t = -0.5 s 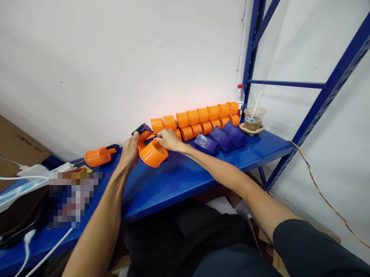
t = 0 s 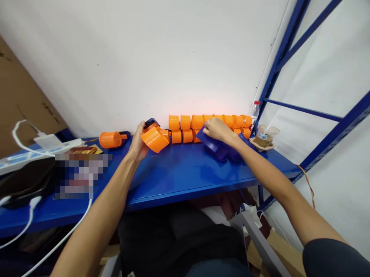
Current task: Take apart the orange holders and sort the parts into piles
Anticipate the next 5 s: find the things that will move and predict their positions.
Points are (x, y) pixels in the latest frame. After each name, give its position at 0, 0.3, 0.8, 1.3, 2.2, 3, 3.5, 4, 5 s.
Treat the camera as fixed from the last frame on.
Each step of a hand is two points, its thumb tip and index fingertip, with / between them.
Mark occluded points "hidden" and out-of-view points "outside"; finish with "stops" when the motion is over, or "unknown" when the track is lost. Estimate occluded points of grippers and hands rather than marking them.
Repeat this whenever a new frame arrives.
orange tape holder: (154, 138) (155, 141) (159, 141) (150, 132) (157, 121) stops
orange tape holder: (111, 139) (111, 139) (111, 139) (111, 139) (111, 139) (105, 141) (106, 120) (157, 147) (168, 152)
blue plastic plate: (209, 140) (217, 147) stops
blue plastic plate: hidden hidden hidden hidden hidden hidden (86, 122) (126, 131) (170, 142)
small blue plastic clip: (128, 135) (128, 135) (128, 135) (128, 135) (128, 135) (124, 117) (119, 99) (163, 124) (171, 132)
black blade cover: (123, 133) (123, 133) (123, 133) (123, 133) (123, 133) (116, 114) (108, 94) (158, 124) (164, 129)
left hand: (144, 122)/(154, 124) (147, 121)/(157, 125) (150, 121)/(159, 126) (138, 119)/(148, 129) (142, 136)/(143, 135) unknown
right hand: (205, 129)/(205, 130) (212, 135)/(213, 134) (210, 133)/(211, 133) (152, 142)/(144, 127) (158, 130)/(156, 119) (110, 141)/(105, 137) (115, 134)/(95, 108) (159, 155)/(150, 140) (173, 140)/(177, 146)

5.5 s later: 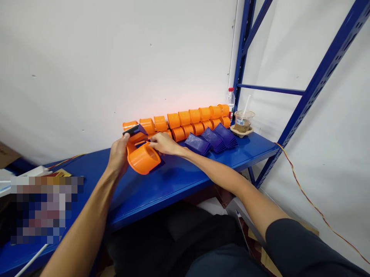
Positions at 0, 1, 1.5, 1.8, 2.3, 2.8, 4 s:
orange tape holder: (142, 155) (127, 150) (126, 151) (130, 153) (136, 157) (145, 167) (118, 160)
blue plastic plate: (155, 152) (204, 126) (212, 125) (212, 135) stops
small blue plastic clip: (142, 129) (128, 128) (128, 128) (133, 130) (140, 132) (150, 143) (166, 138)
black blade cover: (131, 131) (120, 128) (120, 129) (125, 130) (134, 133) (146, 143) (122, 134)
right hand: (149, 145)/(154, 150) (203, 114)/(205, 115) (210, 116)/(212, 114) (206, 127)/(207, 126) (182, 123)/(187, 126) (151, 146)/(155, 143) (169, 138)/(172, 142)

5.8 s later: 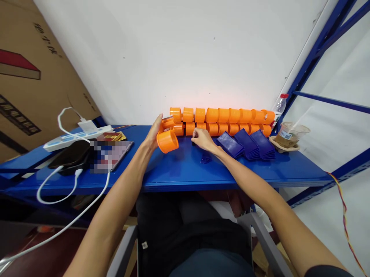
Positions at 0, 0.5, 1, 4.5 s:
orange tape holder: hidden (164, 136) (176, 125) (136, 128)
black blade cover: (194, 137) (184, 142) stops
right hand: (194, 139)/(194, 137) (187, 140)/(184, 135) (176, 139)/(179, 140) (197, 120)/(192, 115)

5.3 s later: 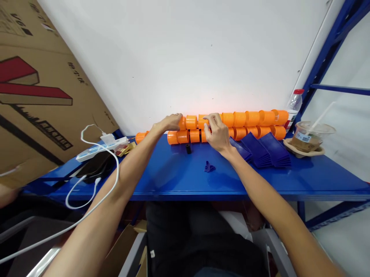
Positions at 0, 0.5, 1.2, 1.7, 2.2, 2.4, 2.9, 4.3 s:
orange tape holder: (181, 123) (168, 106) (186, 127) (191, 150) (188, 154) (169, 143) (174, 147) (177, 150)
small blue plastic clip: hidden (174, 92) (197, 105) (199, 127) (198, 131) (210, 123) (213, 159) (211, 162)
black blade cover: hidden (169, 91) (191, 105) (193, 125) (193, 130) (174, 121) (180, 124) (195, 125)
left hand: (179, 130)/(183, 121) (172, 118)/(169, 97) (182, 110)/(186, 112) (194, 122)/(192, 132) (192, 124)/(191, 135) (173, 119)/(179, 123) (176, 121)/(182, 125) (178, 120)/(184, 129)
right hand: (207, 125)/(201, 120) (195, 124)/(194, 120) (187, 139)/(192, 126) (193, 131)/(197, 129) (197, 132)/(199, 132) (208, 125)/(207, 127) (216, 158)/(219, 163) (199, 127)/(202, 129)

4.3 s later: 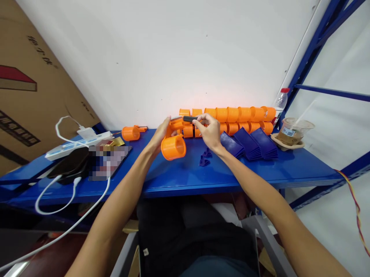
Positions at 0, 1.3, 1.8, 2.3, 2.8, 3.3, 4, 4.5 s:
orange tape holder: (173, 143) (155, 130) (178, 114) (158, 127) (145, 136) (142, 136) (143, 133) (144, 132)
black blade cover: (190, 119) (186, 144) stops
left hand: (171, 113)/(177, 122) (139, 108)/(148, 112) (180, 120)/(177, 118) unknown
right hand: (194, 121)/(196, 123) (185, 137)/(184, 130) (182, 133)/(182, 131) (184, 127)/(182, 122) (185, 128)/(183, 124) (185, 128)/(182, 125) (185, 128)/(182, 124) (187, 126)/(184, 123)

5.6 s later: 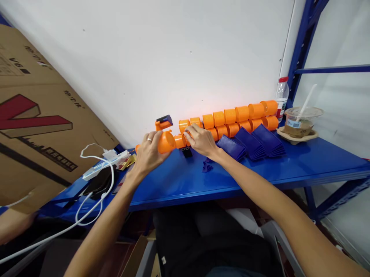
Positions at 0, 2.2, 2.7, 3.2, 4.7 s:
orange tape holder: (165, 139) hidden (177, 160) (175, 154) (164, 143)
small blue plastic clip: (168, 119) (210, 162) stops
black blade cover: (161, 119) hidden (182, 139) (186, 131) (194, 150)
right hand: (185, 133)/(185, 133) (210, 160)/(209, 159) (185, 140)/(185, 141) (190, 132)/(192, 132) (195, 155)/(196, 152)

